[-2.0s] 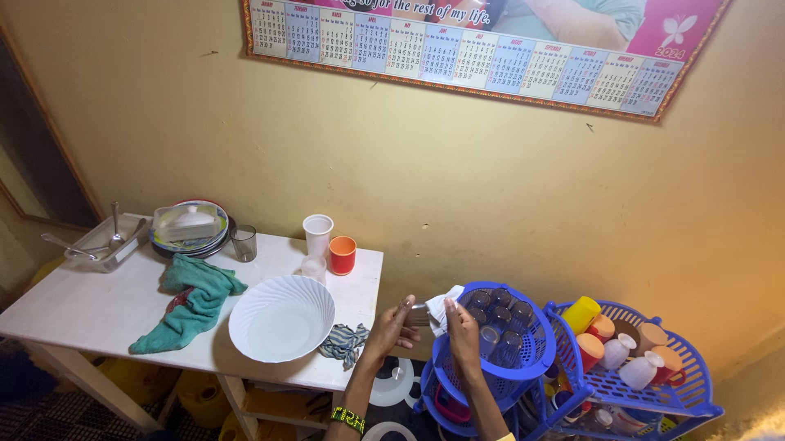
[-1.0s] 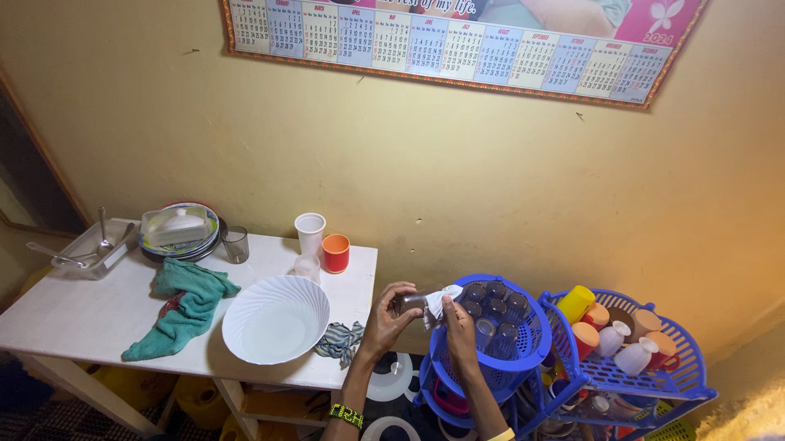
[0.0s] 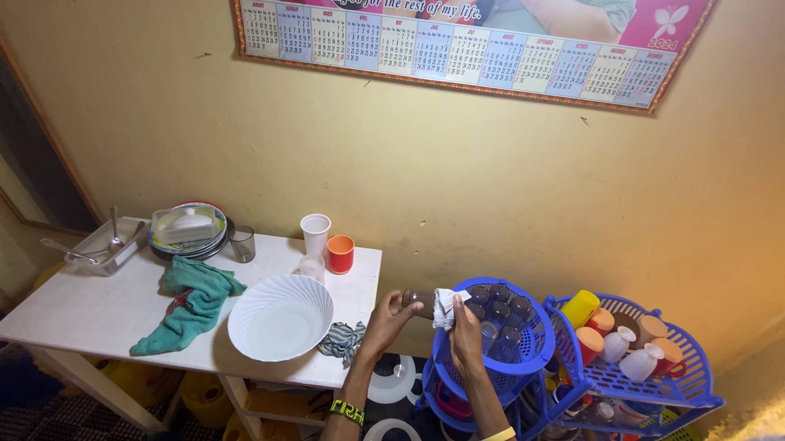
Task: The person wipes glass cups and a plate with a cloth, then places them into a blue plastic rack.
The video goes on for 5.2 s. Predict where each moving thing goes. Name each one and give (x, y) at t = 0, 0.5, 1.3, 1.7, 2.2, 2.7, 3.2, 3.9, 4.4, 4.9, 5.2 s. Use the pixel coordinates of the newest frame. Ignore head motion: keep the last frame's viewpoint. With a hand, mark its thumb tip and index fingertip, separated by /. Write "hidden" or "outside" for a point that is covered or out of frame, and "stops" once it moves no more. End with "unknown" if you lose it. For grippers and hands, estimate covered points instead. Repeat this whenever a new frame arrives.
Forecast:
smoky glass tumbler: (420, 303) (385, 291) (352, 285) (319, 276) (330, 254) (352, 262) (437, 279) (552, 312) (545, 319) stops
small white wiping cloth: (448, 306) (447, 302) (395, 318) (381, 286) (368, 277) stops
left hand: (421, 305)/(407, 295) (374, 283)/(379, 284) (351, 279)/(340, 275) (330, 280)/(310, 265) (342, 265)/(328, 241) (363, 273)/(352, 249) (441, 295)/(432, 267) (496, 315)/(498, 305) (494, 318)/(496, 310) (487, 314)/(489, 309) (476, 313)/(476, 308)
right hand: (460, 298)/(442, 297) (452, 302)/(442, 305) (404, 325)/(396, 307) (375, 281)/(374, 277) (386, 266)/(388, 262) (387, 272)/(386, 272) (434, 297)/(446, 255) (539, 325)/(554, 295) (532, 332)/(542, 303) (528, 338)/(539, 308) (543, 323)/(546, 304)

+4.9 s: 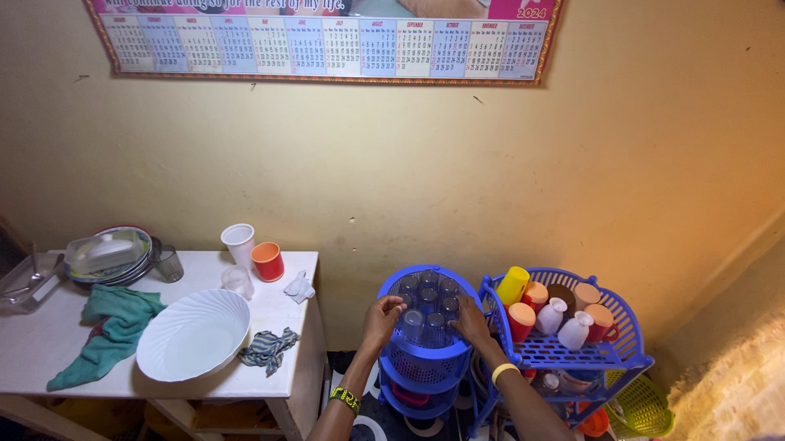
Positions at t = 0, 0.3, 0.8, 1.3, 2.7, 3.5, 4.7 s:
smoky glass tumbler: (168, 263) (168, 263) (168, 263) (168, 263) (165, 257) (54, 265) (82, 278)
green towel: (113, 331) (113, 331) (113, 331) (113, 331) (113, 331) (113, 331) (41, 317)
left hand: (399, 307)/(402, 301) (388, 308)/(390, 302) (322, 306)/(321, 300) (186, 319)/(183, 312) (72, 294)/(73, 284) outside/(20, 265) (3, 272)/(50, 261)
right hand: (446, 324)/(454, 293) (459, 307)/(461, 288) (362, 275)/(358, 264) (214, 288)/(213, 278) (139, 255)/(144, 254) (59, 242)/(70, 235) (32, 278)/(47, 259)

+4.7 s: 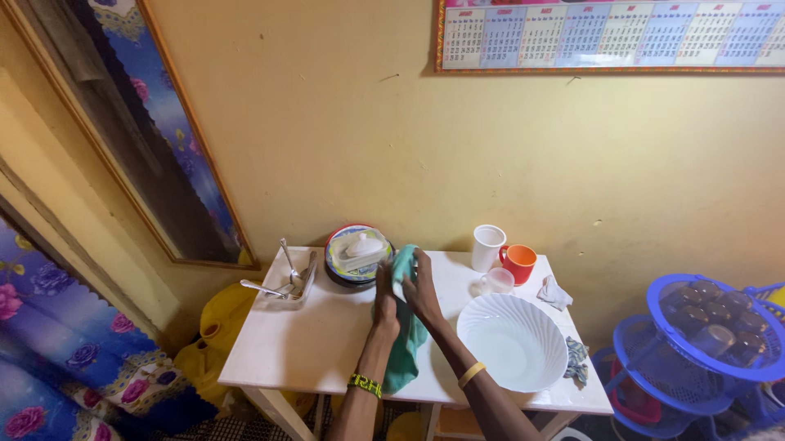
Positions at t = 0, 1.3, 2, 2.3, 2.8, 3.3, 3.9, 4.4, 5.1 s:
smoky glass tumbler: (392, 274) (393, 274) (396, 267) (387, 260) (387, 262) (384, 257) (403, 271) (396, 256) (399, 274)
left hand: (379, 268)/(393, 258) (391, 271)/(398, 281) (382, 256)/(395, 254) (378, 248)/(379, 271) (391, 252)/(398, 252) (390, 247)/(397, 253) (402, 261)/(410, 259) (387, 243)/(391, 247) (402, 263)/(402, 279)
right hand: (402, 275)/(409, 256) (404, 262)/(403, 256) (414, 258)/(405, 258) (383, 285)/(385, 276) (409, 267)/(410, 256) (394, 281)/(395, 272) (427, 265)/(419, 266) (400, 280)/(401, 266) (433, 259)/(425, 269)

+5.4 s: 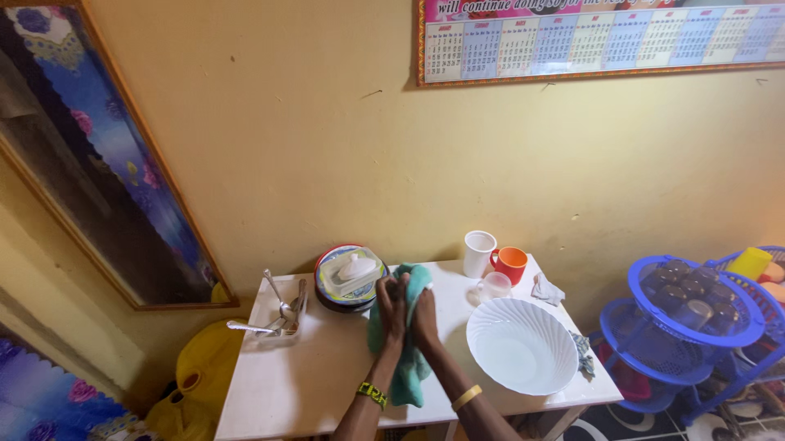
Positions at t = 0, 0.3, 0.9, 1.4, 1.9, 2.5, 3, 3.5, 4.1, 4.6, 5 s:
smoky glass tumbler: (396, 287) (381, 279) (418, 274) (416, 280) (418, 292) (413, 264) (422, 266) (409, 308) (415, 285) (391, 284) (386, 287)
green towel: (407, 331) (404, 338) (411, 331) (415, 326) (422, 319) (410, 328) (416, 329) stops
left hand: (404, 278)/(395, 279) (379, 267)/(375, 280) (418, 285)/(426, 274) (402, 281)/(422, 278) (416, 300)/(426, 292) (391, 277)/(414, 274) (401, 284)/(422, 277) (402, 297)/(411, 294) (399, 282)/(407, 274) (398, 272)/(382, 281) (367, 272)/(377, 276)
right hand: (413, 287)/(406, 291) (405, 306)/(401, 300) (430, 278)/(417, 282) (429, 277)/(417, 280) (451, 262)/(436, 270) (413, 287)/(407, 280) (431, 280)/(415, 290) (420, 280)/(408, 284) (434, 278)/(429, 279) (425, 287)/(422, 281) (437, 289)/(433, 281)

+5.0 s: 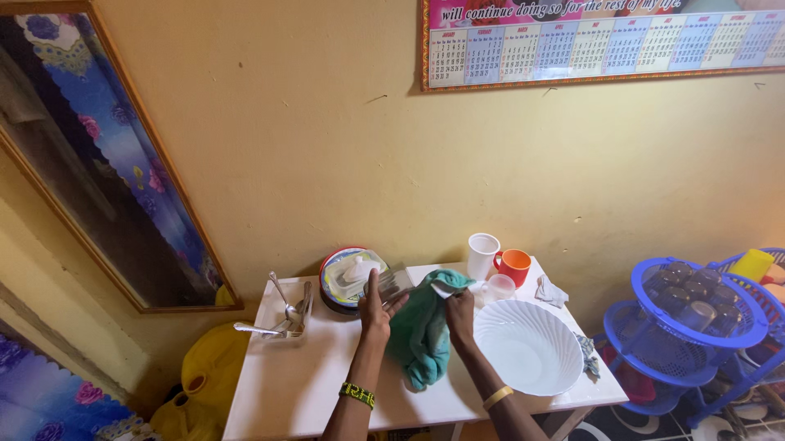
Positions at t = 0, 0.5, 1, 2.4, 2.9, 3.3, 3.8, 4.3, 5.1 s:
smoky glass tumbler: (392, 287) (421, 272) (400, 279) (400, 271) (398, 291) (401, 292) (405, 289) (410, 289) (393, 284)
green towel: (424, 327) (416, 332) (421, 341) (434, 323) (428, 335) (437, 340) (436, 334) (443, 338) (421, 334)
left hand: (374, 271)/(384, 276) (416, 281)/(411, 291) (392, 282)/(404, 284) (403, 267)/(405, 265) (392, 284)/(411, 286) (412, 285)/(410, 289) (416, 286)/(417, 288) (415, 290)/(397, 282) (395, 273)/(385, 273)
right hand: (444, 288)/(440, 281) (428, 278)/(432, 271) (421, 317)/(411, 294) (436, 298)/(445, 294) (426, 315)/(429, 296) (432, 325)/(428, 307) (439, 317)/(445, 316) (441, 319)/(436, 303) (423, 307)/(422, 296)

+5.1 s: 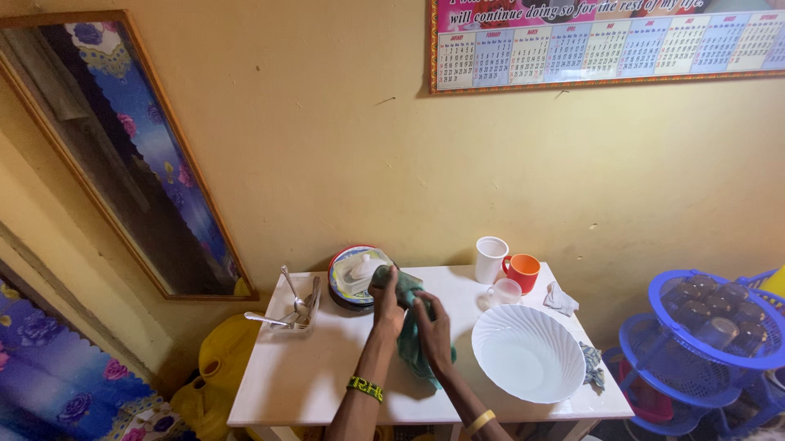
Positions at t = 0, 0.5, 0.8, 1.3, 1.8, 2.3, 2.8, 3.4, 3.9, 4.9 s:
smoky glass tumbler: (391, 281) (393, 272) (403, 268) (417, 266) (406, 265) (412, 274) (409, 284) (413, 271) (409, 273) (408, 279)
green towel: (413, 331) (419, 324) (417, 323) (427, 326) (425, 348) (422, 354) (429, 364) (429, 344) (425, 355) (420, 361)
left hand: (392, 270)/(385, 270) (399, 261)/(385, 270) (411, 259)/(397, 263) (421, 262)/(424, 260) (399, 257)/(401, 253) (425, 272)/(413, 258) (419, 263)/(413, 279) (404, 255)/(413, 260) (415, 260)/(417, 265) (419, 266)/(412, 267)
right hand: (416, 304)/(417, 294) (423, 307)/(415, 278) (420, 299)/(422, 272) (436, 287)/(424, 274) (411, 313)/(426, 277) (420, 306)/(416, 294) (415, 326)/(424, 290) (427, 294)/(416, 300) (406, 313)/(419, 266) (406, 315)/(415, 280)

